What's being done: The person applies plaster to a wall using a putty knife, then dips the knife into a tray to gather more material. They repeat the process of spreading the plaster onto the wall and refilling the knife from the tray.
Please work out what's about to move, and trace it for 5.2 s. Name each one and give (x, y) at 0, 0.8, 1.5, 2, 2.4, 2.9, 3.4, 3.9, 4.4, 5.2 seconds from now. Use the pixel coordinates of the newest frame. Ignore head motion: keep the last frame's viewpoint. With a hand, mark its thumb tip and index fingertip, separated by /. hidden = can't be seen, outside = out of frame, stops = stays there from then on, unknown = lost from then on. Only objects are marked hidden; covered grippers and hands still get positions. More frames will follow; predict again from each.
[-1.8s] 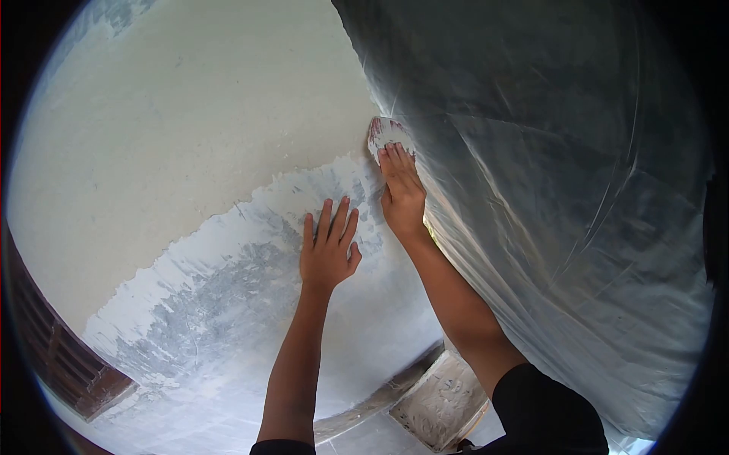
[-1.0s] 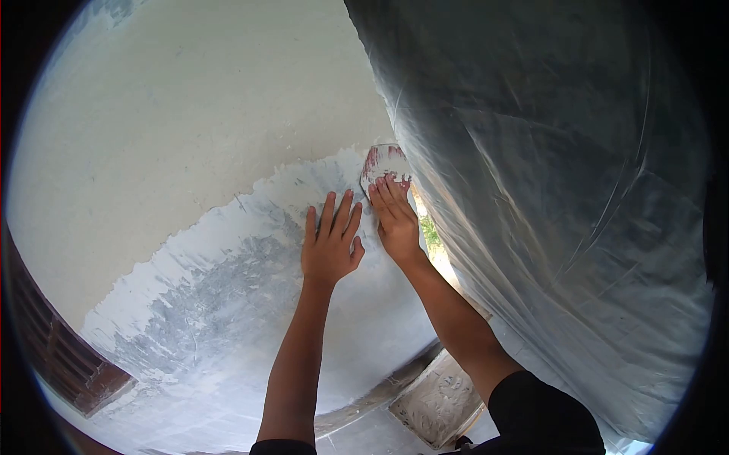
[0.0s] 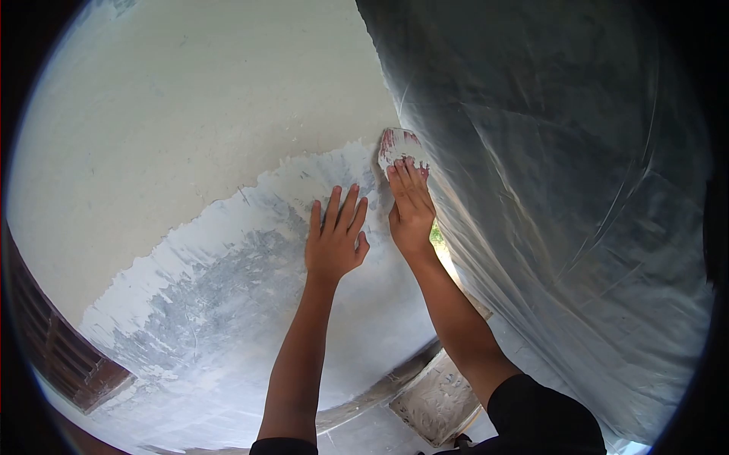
red plaster-covered putty knife: (402, 152) (408, 201) (458, 340) (452, 424) (439, 418) (393, 407) (397, 408) (398, 413) (394, 421) (413, 425)
left hand: (358, 233)/(362, 200) (356, 234)/(362, 200) (404, 358)/(410, 344) (417, 444)/(419, 440) (413, 449)/(416, 445) (400, 450)/(401, 445) outside/(395, 451) outside/(394, 454) outside outside/(390, 454)
right hand: (401, 195)/(389, 169) (426, 227)/(418, 207) (469, 336)/(466, 329) (454, 419)/(454, 418) (437, 415)/(439, 415) (393, 421)/(392, 418) (391, 420)/(389, 418) (390, 423)/(388, 421) (382, 432)/(381, 429) (411, 432)/(415, 430)

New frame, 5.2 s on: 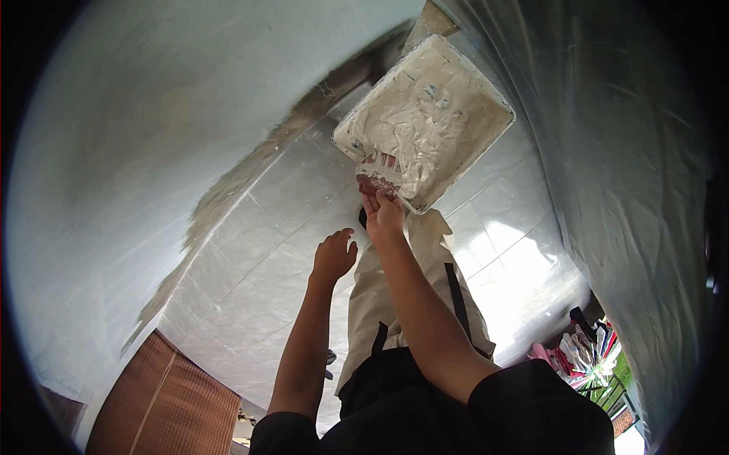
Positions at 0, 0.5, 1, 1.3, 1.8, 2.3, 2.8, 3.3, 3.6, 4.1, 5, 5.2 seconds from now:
red plaster-covered putty knife: (379, 175) (423, 175) (416, 132) (412, 133) (418, 139) (432, 120) outside hidden hidden hidden hidden hidden
left hand: (353, 244)/(350, 231) (355, 243)/(352, 230) (370, 228)/(367, 216) (375, 223)/(373, 211) (374, 230)/(371, 217) (367, 232)/(363, 219) (381, 146)/(371, 122) unknown
right hand: (378, 190)/(382, 185) (431, 189)/(435, 181) (430, 129)/(429, 116) (423, 126)/(416, 113) (430, 123)/(421, 111) (449, 111)/(439, 104) (577, 18)/outside unknown

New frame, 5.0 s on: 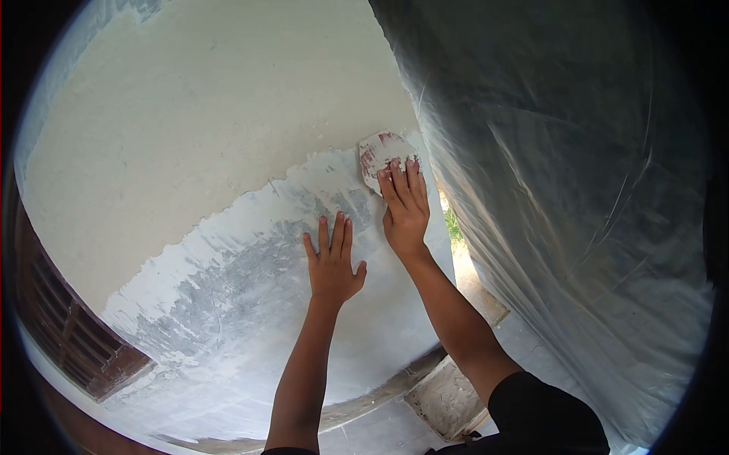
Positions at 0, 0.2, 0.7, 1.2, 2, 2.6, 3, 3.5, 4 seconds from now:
red plaster-covered putty knife: (386, 162) (395, 169) (415, 166) (408, 154) (406, 153) (383, 172) (392, 175) (401, 160) (398, 178)
right hand: (393, 194)/(382, 173) (401, 198)/(388, 177) (413, 195)/(405, 172) (408, 188)/(402, 164) (409, 187)/(400, 163) (383, 204)/(374, 183) (394, 206)/(383, 184) (405, 195)/(394, 172) (408, 206)/(401, 184)

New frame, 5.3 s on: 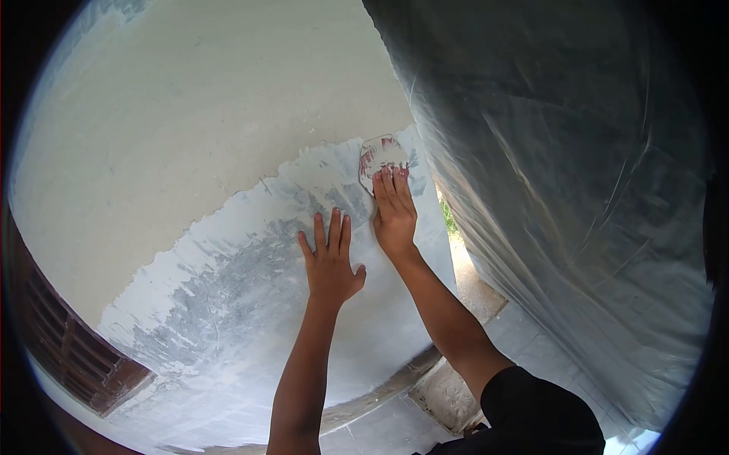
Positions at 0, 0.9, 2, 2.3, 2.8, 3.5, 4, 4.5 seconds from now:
red plaster-covered putty knife: (384, 164) (417, 166) (433, 206) (458, 271) (487, 360) (442, 401) (409, 397) (410, 406)
right hand: (385, 197)/(378, 175) (413, 200)/(411, 171) (443, 223)/(443, 204) (472, 268)/(470, 261) (498, 354)/(495, 350) (442, 399)/(443, 397) (409, 406)/(408, 403) (401, 415)/(401, 412)

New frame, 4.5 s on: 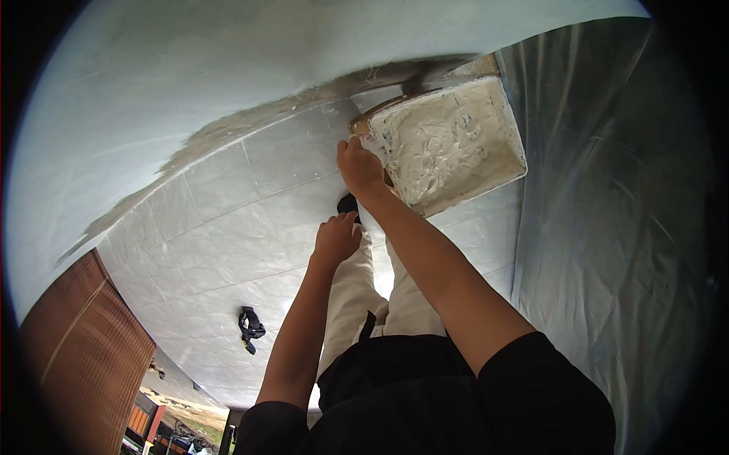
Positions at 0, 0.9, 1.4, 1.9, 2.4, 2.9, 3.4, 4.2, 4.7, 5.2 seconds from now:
red plaster-covered putty knife: (368, 147) (370, 161) (433, 145) (433, 144) (431, 149) (431, 155) (431, 154) (466, 124) hidden hidden
left hand: (358, 228)/(354, 213) (346, 238)/(341, 226) (370, 218)/(367, 203) (371, 215)/(368, 199) (371, 216)/(367, 204) (337, 222)/(335, 221) (369, 204)/(368, 199) (397, 193)/(397, 182) (558, 139)/(561, 94) unknown
right hand: (349, 157)/(350, 152) (366, 173)/(364, 168) (439, 151)/(442, 149) (442, 145)/(446, 136) (439, 141)/(442, 145) (441, 148)/(441, 154) (441, 144)/(439, 148) (487, 127)/(475, 115) unknown

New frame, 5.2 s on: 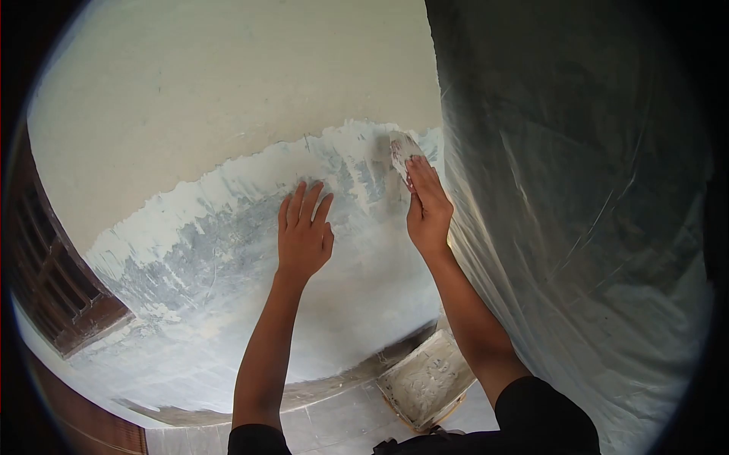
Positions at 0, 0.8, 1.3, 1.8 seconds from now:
red plaster-covered putty knife: (407, 158) (392, 162) (396, 160) (401, 150)
right hand: (416, 188)/(411, 163) (389, 189)/(384, 166) (390, 188)/(386, 164) (396, 182)/(395, 156)

